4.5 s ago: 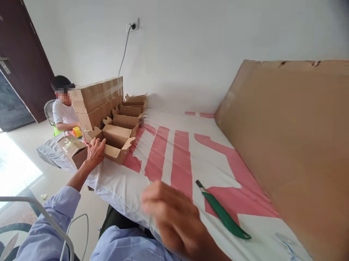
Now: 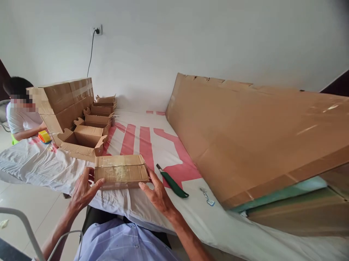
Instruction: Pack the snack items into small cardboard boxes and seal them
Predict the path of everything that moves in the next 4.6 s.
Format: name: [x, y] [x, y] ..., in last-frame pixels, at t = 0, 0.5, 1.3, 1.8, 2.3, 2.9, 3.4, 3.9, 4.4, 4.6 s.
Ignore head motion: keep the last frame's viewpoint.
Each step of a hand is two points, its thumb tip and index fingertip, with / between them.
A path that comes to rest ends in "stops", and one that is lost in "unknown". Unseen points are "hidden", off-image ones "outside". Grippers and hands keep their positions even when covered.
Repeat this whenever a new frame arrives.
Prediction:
green utility knife: [173, 183] [173, 183] [167, 176] [169, 177] [152, 173] [151, 175] [146, 176] [135, 175] stops
left hand: [103, 178]/[96, 176] [99, 166]/[101, 164] [101, 160]/[105, 162] [101, 162]/[101, 168] [99, 163]/[99, 170] [98, 169]/[101, 173] [100, 176]/[102, 172] [101, 179]/[103, 178] [103, 180]/[105, 177] [103, 178]/[106, 176]
right hand: [140, 183]/[140, 165] [139, 181]/[139, 168] [163, 177]/[161, 173] [169, 178]/[168, 178] [152, 174]/[146, 173] [156, 176]/[155, 185] [149, 176]/[149, 180] [138, 176]/[138, 179] stops

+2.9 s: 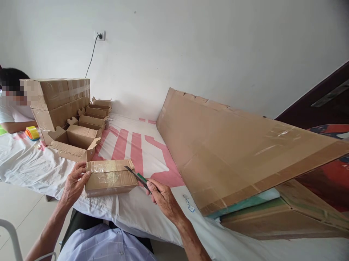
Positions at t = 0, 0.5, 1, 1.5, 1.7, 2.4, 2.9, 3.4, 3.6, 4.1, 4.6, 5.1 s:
green utility knife: [142, 179] [137, 180] [125, 179] [123, 178] [123, 177] [125, 174] [119, 178] [114, 175] [114, 172] [103, 165] [109, 163] [119, 159]
left hand: [90, 171]/[92, 175] [91, 177]/[93, 174] [92, 181]/[93, 180] [94, 182]/[96, 179] [94, 181]/[97, 178] [98, 182]/[101, 178] [95, 179]/[98, 174] [95, 184]/[98, 176] [95, 184]/[98, 176] [95, 177]/[97, 173] [96, 178]/[97, 172] [93, 177]/[97, 171]
right hand: [147, 181]/[145, 190] [141, 181]/[139, 184] [130, 180]/[130, 183] [129, 178]/[129, 183] [130, 177]/[129, 181] [131, 175]/[128, 177] [126, 178]/[125, 180] [123, 175]/[122, 177] [123, 172]/[122, 174] [113, 164]/[116, 169] [119, 163]/[122, 168] [126, 159]/[131, 165]

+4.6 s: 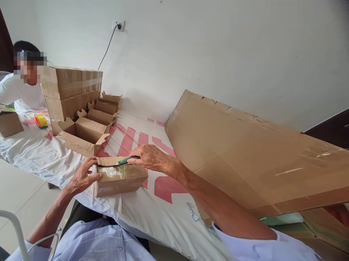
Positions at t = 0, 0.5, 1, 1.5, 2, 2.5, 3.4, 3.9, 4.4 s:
small cardboard box with clear tape: [120, 177] [122, 176] [123, 177] [125, 178] [123, 176] [126, 175] [120, 180] [121, 181] [125, 183]
green utility knife: [125, 160] [141, 157] [151, 158] [158, 158] [178, 171] [198, 204] stops
yellow snack box: hidden hidden hidden hidden [130, 173] [130, 173] [130, 173] [130, 173] [135, 179]
left hand: [103, 173]/[104, 166] [99, 171]/[103, 166] [101, 168]/[106, 162] [107, 175]/[111, 163] [107, 177]/[108, 161] [109, 186]/[106, 151] [100, 188]/[102, 153] [101, 188]/[103, 154] [106, 190]/[109, 155]
right hand: [128, 160]/[130, 166] [136, 157]/[140, 164] [132, 160]/[133, 166] [139, 159]/[147, 169] [173, 174]/[171, 175] [148, 186]/[145, 174] [135, 176]/[137, 162] [152, 177]/[148, 165] [137, 185]/[135, 176]

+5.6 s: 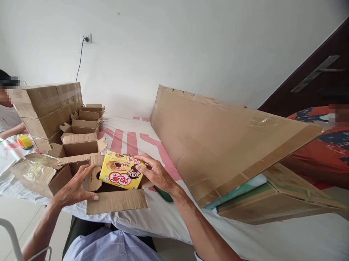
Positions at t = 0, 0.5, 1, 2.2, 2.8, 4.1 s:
yellow snack box: [123, 171] [122, 159] [112, 151] [119, 151] [114, 144] [112, 144]
left hand: [98, 196]/[96, 165] [99, 191]/[100, 175] [107, 170]/[105, 157] [108, 159]/[109, 147] [103, 154]/[102, 146] [102, 152]/[101, 143]
right hand: [135, 165]/[131, 160] [138, 153]/[133, 152] [123, 164]/[118, 159] [130, 159]/[127, 156] [124, 151]/[122, 150] [121, 150]/[118, 149]

